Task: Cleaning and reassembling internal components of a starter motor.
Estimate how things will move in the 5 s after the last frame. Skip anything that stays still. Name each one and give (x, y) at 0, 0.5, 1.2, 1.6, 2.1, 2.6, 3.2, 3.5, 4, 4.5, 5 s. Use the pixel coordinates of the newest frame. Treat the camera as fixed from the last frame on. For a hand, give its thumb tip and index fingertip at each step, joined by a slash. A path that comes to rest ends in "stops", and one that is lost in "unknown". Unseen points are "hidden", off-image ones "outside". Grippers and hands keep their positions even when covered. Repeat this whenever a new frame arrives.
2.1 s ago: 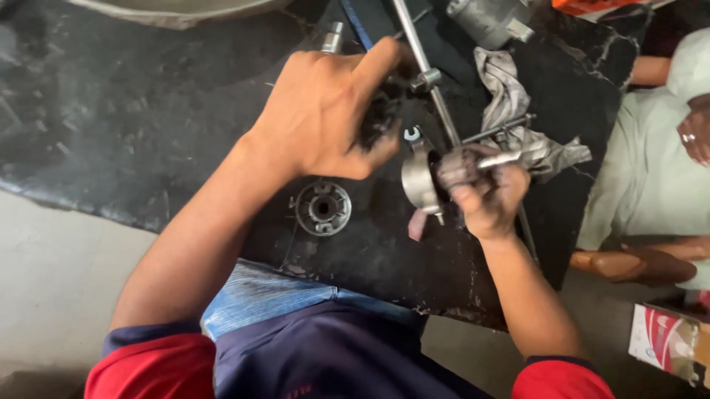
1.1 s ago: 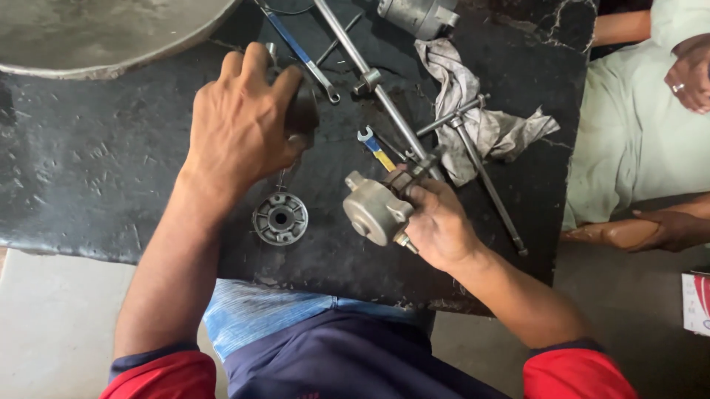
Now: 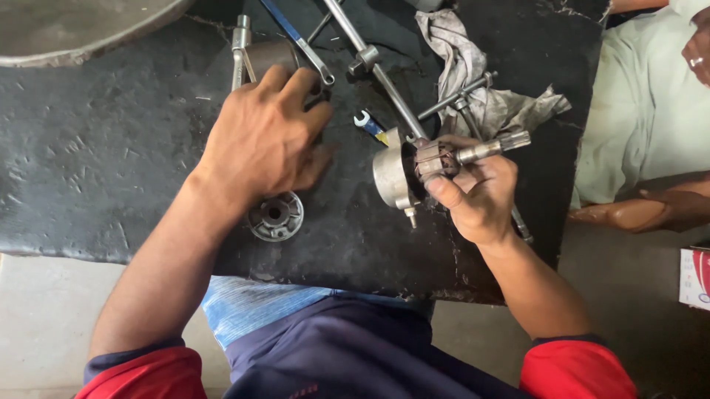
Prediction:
metal end cap with brushes: (395, 177) (381, 173) (364, 184) (365, 192) (364, 212) (366, 214) (317, 181) (303, 169) (353, 173) (364, 183) (369, 189)
copper-wound armature with shaft: (437, 161) (427, 171) (408, 181) (409, 197) (409, 228) (410, 242) (470, 236) (525, 195) (498, 201) (483, 199) (475, 211)
left hand: (324, 146)/(319, 111) (377, 217)/(392, 104) (352, 221)/(380, 141) (351, 230)/(379, 150) (341, 248)/(376, 180) (349, 253)/(364, 209) (299, 232)/(339, 167) (280, 212)/(315, 135) (313, 223)/(360, 133) (322, 215)/(375, 135) (336, 214)/(360, 118)
right hand: (432, 181)/(429, 153) (421, 195)/(432, 152) (395, 207)/(400, 159) (395, 226)/(404, 166) (400, 244)/(402, 203) (398, 250)/(402, 222) (430, 241)/(430, 190) (493, 228)/(498, 169) (498, 230)/(498, 170) (486, 231)/(477, 174) (472, 241)/(471, 179)

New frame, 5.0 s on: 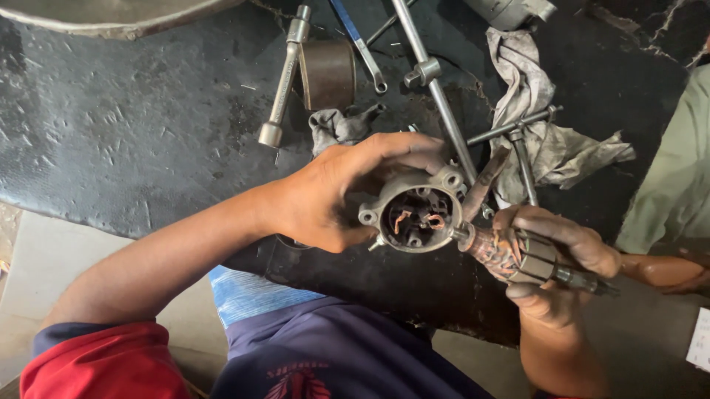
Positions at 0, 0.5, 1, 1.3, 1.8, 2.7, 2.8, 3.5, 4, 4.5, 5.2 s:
metal end cap with brushes: (418, 214) (414, 221) (412, 228) (413, 224) (407, 222) (409, 221) (409, 220) (418, 223) (410, 217) (409, 188) (409, 201)
copper-wound armature with shaft: (526, 258) (514, 264) (509, 271) (512, 267) (524, 268) (503, 250) (501, 246) (510, 254) (509, 259) (530, 218) (489, 195)
left hand: (374, 230)/(428, 139) (383, 233)/(410, 170) (371, 239)/(410, 182) (374, 257)/(402, 221) (361, 256)/(381, 217) (363, 254)/(401, 218) (362, 253)/(403, 217) (378, 246)/(385, 235) (371, 225)/(380, 220) (358, 215)/(389, 193) (386, 206)/(369, 157)
right hand: (517, 290)/(528, 222) (506, 302)/(526, 233) (508, 310)/(525, 242) (513, 307)/(526, 238) (518, 304)/(514, 246) (519, 289)/(531, 226) (518, 286)/(531, 222) (524, 299)/(531, 232) (520, 311)/(533, 240) (552, 261)/(555, 195) (483, 216)/(495, 183)

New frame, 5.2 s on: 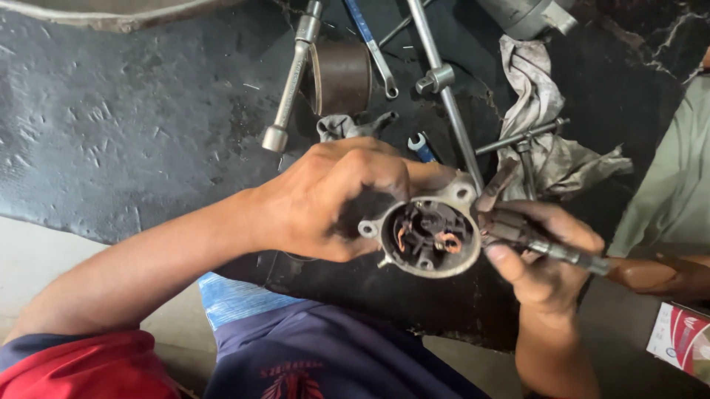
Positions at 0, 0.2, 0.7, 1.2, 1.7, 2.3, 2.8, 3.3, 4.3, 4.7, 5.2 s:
metal end cap with brushes: (429, 235) (434, 253) (441, 253) (419, 213) (422, 232) (430, 229) (423, 228) (424, 220) (428, 234) (434, 235) (431, 243)
copper-wound armature with shaft: (507, 228) (498, 247) (472, 240) (448, 233) stops
left hand: (400, 234)/(392, 189) (396, 250)/(395, 205) (407, 255)/(395, 207) (393, 239)/(405, 166) (381, 234)/(429, 205) (385, 248)/(415, 206) (388, 233)/(424, 209) (386, 238)/(426, 211) (397, 260)/(421, 201) (383, 262)/(431, 208) (388, 263)/(415, 222)
right hand: (494, 243)/(505, 207) (464, 258)/(493, 210) (424, 249)/(438, 231) (482, 243)/(496, 234) (441, 237)/(438, 228) (469, 234)/(472, 228) (428, 234)/(429, 224) (435, 217)/(431, 213) (457, 226)/(457, 219) (532, 220)/(525, 208) (536, 247)/(527, 236)

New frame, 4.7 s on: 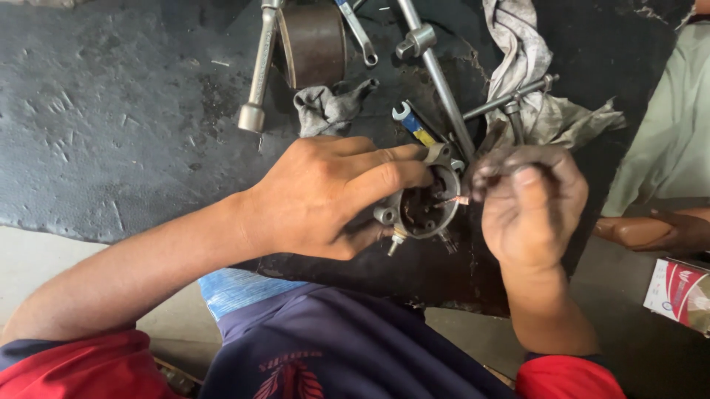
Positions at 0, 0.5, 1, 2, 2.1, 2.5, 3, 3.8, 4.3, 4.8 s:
metal end cap with brushes: (425, 199) (423, 207) (382, 163) (383, 134) stops
left hand: (375, 231)/(418, 169) (380, 232)/(403, 185) (355, 188)/(366, 148) (289, 210)/(274, 195) (300, 229)/(289, 202) (312, 227)/(311, 195) (299, 231)/(290, 194) (184, 235)/(241, 208) (172, 232)/(231, 211) (176, 232)/(233, 206)
right hand: (524, 175)/(517, 164) (529, 203)/(521, 192) (507, 201)/(513, 191) (508, 189)/(514, 186) (509, 186)/(513, 183) (512, 187)/(513, 186) (510, 197)/(509, 192) (356, 240)/(353, 230) (301, 222)/(289, 197) (303, 222)/(287, 202)

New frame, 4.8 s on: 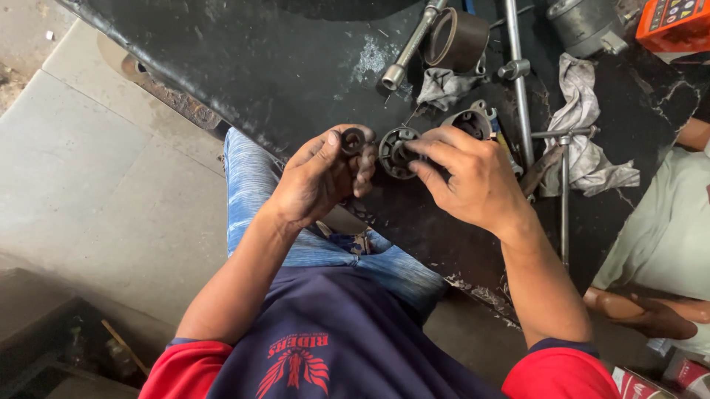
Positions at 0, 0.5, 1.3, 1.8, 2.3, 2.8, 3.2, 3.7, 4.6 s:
small metal washer: (352, 141) (368, 145) (404, 174) (379, 156) (391, 171) (375, 184) (383, 174) (379, 158) (394, 189)
reddish-brown sandpaper strip: (540, 170) (540, 170) (540, 170) (540, 170) (545, 157) (551, 144) (561, 165) (559, 164) (553, 158)
left hand: (330, 132)/(367, 136) (358, 153)/(377, 129) (403, 189)/(401, 160) (374, 170)/(377, 139) (388, 187)/(391, 154) (379, 201)/(370, 172) (385, 187)/(379, 165) (382, 171)/(377, 141) (398, 205)/(392, 175)
right hand: (413, 166)/(411, 144) (473, 158)/(485, 130) (578, 186)/(585, 179) (510, 193)/(517, 183) (552, 175)/(557, 165) (555, 174)/(550, 166) (588, 198)/(586, 187) (573, 195)/(576, 187) (426, 176)/(424, 149)

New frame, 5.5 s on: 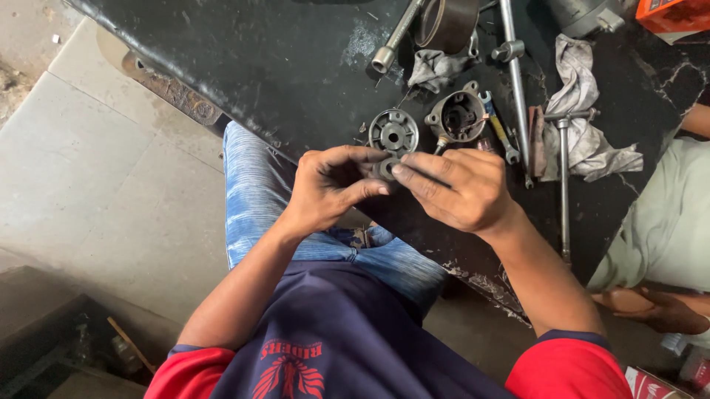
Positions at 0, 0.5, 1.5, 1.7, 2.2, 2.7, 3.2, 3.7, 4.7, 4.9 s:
copper-wound armature with shaft: (486, 145) (486, 145) (486, 145) (486, 145) (486, 145) (486, 145) (486, 145) (494, 165) (503, 186) (503, 185)
round ribbed metal end plate: (393, 134) (393, 134) (393, 134) (393, 134) (393, 134) (395, 128) (387, 111) (405, 109) stops
small metal washer: (389, 168) (381, 177) (389, 130) (387, 127) (394, 133) (396, 132) (390, 112) (404, 112) stops
left hand: (385, 186)/(384, 155) (389, 190)/(386, 163) (367, 161)/(356, 139) (367, 166)/(348, 144) (380, 167)/(367, 145) (399, 157)/(380, 83) (392, 141)/(367, 68) (431, 192)/(440, 165) (503, 209)/(499, 170) (501, 210)/(507, 168)
right hand: (408, 176)/(399, 167) (401, 189)/(396, 176) (408, 135)/(405, 125) (403, 138)/(397, 129) (431, 136)/(429, 127) (560, 149)/(565, 143) (561, 155)/(567, 148) (505, 198)/(514, 191) (523, 201)/(528, 181) (517, 202)/(525, 181)

